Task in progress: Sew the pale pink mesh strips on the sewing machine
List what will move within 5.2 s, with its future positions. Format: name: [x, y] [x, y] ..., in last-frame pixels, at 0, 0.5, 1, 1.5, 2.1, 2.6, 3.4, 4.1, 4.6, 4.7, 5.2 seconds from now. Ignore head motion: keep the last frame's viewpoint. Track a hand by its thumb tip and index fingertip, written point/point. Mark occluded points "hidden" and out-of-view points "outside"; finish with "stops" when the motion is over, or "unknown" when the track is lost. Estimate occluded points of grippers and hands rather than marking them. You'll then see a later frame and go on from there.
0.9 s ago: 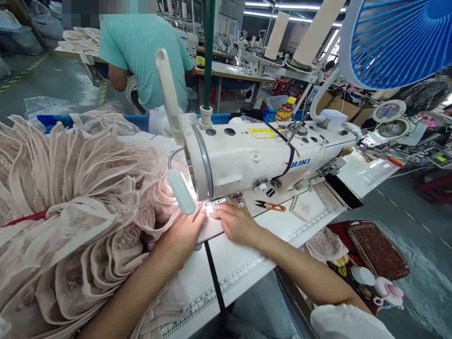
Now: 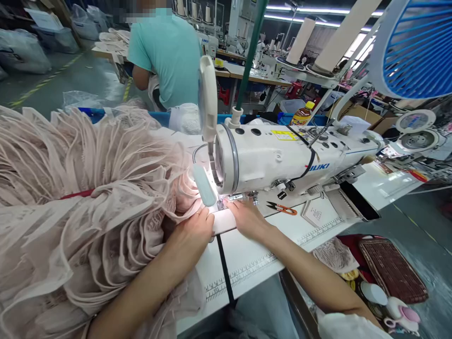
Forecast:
pale pink mesh strip: [196, 204] [187, 195] [185, 191] [182, 189] [182, 189] [182, 189] hidden hidden hidden hidden hidden
pale pink mesh strip: hidden [189, 279] [189, 279] [195, 283] [200, 274] [211, 259] [200, 220] [204, 216] [201, 212] [206, 217] [206, 218]
left hand: [207, 225]/[207, 230] [202, 209]/[209, 203] [206, 208]/[211, 208] [182, 287]/[196, 263] [186, 246]/[193, 253] [195, 246]/[201, 258] [209, 228]/[218, 227] [195, 223]/[205, 228] [193, 228]/[201, 224] [198, 226]/[205, 227] [197, 230]/[206, 223]
right hand: [236, 212]/[223, 206] [237, 207]/[226, 208] [238, 209]/[225, 205] [237, 210]/[221, 203] [240, 211]/[221, 203] [241, 212]/[221, 202] [220, 218]/[229, 225] [242, 201]/[240, 205] [236, 212]/[235, 214] [236, 214]/[226, 213] [226, 222]/[217, 214]

